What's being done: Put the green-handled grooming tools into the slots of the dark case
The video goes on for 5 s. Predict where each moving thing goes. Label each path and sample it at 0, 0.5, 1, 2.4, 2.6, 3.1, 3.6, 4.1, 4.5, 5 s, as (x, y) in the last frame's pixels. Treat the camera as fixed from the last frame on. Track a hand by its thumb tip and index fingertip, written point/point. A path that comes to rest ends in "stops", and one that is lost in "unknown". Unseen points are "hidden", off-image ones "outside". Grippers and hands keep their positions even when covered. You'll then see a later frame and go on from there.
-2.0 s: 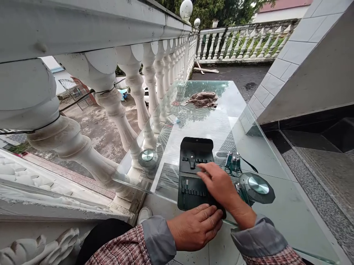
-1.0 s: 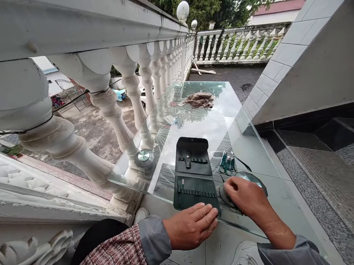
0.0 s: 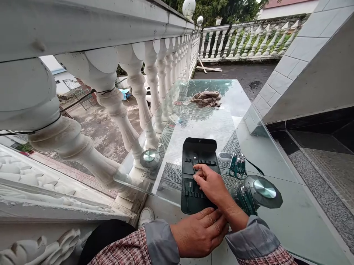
green-handled flat-tipped grooming tool: (194, 175) (191, 184) (191, 188) (194, 189) stops
green-handled cuticle pusher: hidden hidden hidden hidden hidden (251, 199) (242, 191) (223, 184) (214, 181) (204, 181)
right hand: (195, 175)/(192, 169) (194, 174)/(194, 178) (196, 183)/(191, 184) (253, 197)/(259, 204) (251, 195)/(256, 201) (257, 199)/(257, 205) (244, 190)/(243, 188) (221, 184)/(218, 170) (211, 175)/(213, 169) (202, 176)/(203, 169)

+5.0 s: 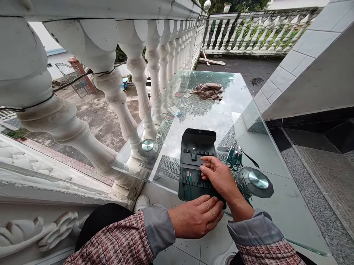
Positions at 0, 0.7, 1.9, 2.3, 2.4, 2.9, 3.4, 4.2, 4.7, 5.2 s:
green-handled cuticle pusher: (201, 171) (200, 172) (199, 178) stops
long green-handled grooming tool: hidden hidden (245, 192) (252, 188) (254, 184) (239, 176) (210, 173) (204, 176) (201, 181) (201, 181)
right hand: (200, 165)/(201, 160) (201, 166)/(199, 163) (248, 190)/(252, 195) (256, 189)/(258, 195) (257, 187)/(259, 194) (240, 181)/(236, 174) (209, 167)/(212, 171) (208, 170)/(204, 162) (204, 171)/(200, 169) (224, 169)/(219, 162)

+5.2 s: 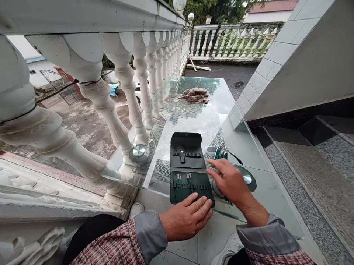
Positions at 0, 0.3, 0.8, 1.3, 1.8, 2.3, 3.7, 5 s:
green-handled nail file: hidden hidden hidden hidden (241, 187) (241, 187) (210, 179) (196, 172)
right hand: (210, 169)/(206, 163) (241, 174)/(239, 170) (240, 189)/(241, 193) (242, 189)/(244, 194) (243, 189)/(243, 193) (244, 188)/(244, 192) (211, 173)/(211, 176) (196, 169)/(194, 164)

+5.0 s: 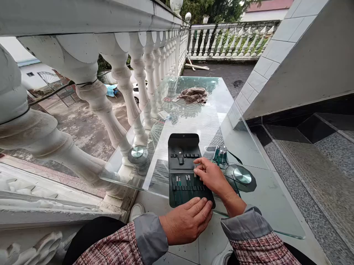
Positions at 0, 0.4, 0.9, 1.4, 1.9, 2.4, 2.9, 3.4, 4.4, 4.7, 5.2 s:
green-handled nail file: (195, 173) (194, 179) (195, 186) stops
left hand: (205, 226)/(214, 213) (204, 226)/(214, 213) (203, 225)/(213, 213) (207, 244)/(217, 233) (207, 241)/(217, 231) (206, 237)/(215, 229) (207, 238)/(214, 229) (209, 235)/(217, 225) stops
right hand: (196, 169)/(193, 164) (193, 168)/(192, 171) (199, 176)/(194, 175) (243, 180)/(243, 180) (218, 191)/(218, 196) (201, 194)/(204, 197) (212, 186)/(213, 187) (227, 188)/(228, 190) (245, 189)/(243, 192) (244, 189)/(243, 193) (241, 191)/(241, 196)

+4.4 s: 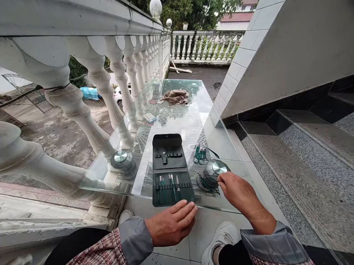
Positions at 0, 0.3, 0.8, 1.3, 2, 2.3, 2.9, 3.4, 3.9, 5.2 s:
slim green-handled grooming tool: (218, 183) (218, 183) (215, 185) (206, 175) (191, 169) (187, 166) (190, 167) (191, 167) (193, 171) (183, 176)
right hand: (221, 181)/(220, 185) (221, 182)/(220, 185) (218, 184)/(219, 189) (210, 180)/(212, 184) (187, 175)/(189, 159) (183, 170)/(183, 161) (188, 168)/(185, 170) (190, 169)/(186, 169) (192, 168)/(187, 166) (182, 168)/(182, 170)

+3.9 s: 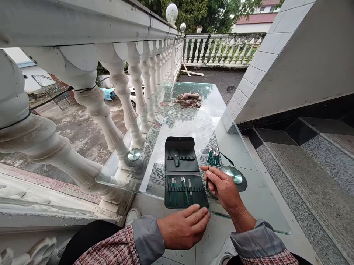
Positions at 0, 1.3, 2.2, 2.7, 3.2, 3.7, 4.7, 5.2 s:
slim green-handled grooming tool: (208, 175) (197, 179) (195, 185) stops
left hand: (202, 235)/(207, 225) (201, 236)/(207, 225) (201, 234)/(207, 224) (201, 234)/(208, 223) (205, 246)/(212, 235) (203, 240)/(210, 229) (201, 236)/(206, 229) (200, 235)/(204, 229)
right hand: (207, 172)/(201, 169) (195, 171)/(195, 173) (196, 179)/(192, 179) (212, 174)/(209, 168) (216, 186)/(214, 186) (200, 196)/(205, 198) (212, 202)/(196, 197) (222, 187)/(225, 189)

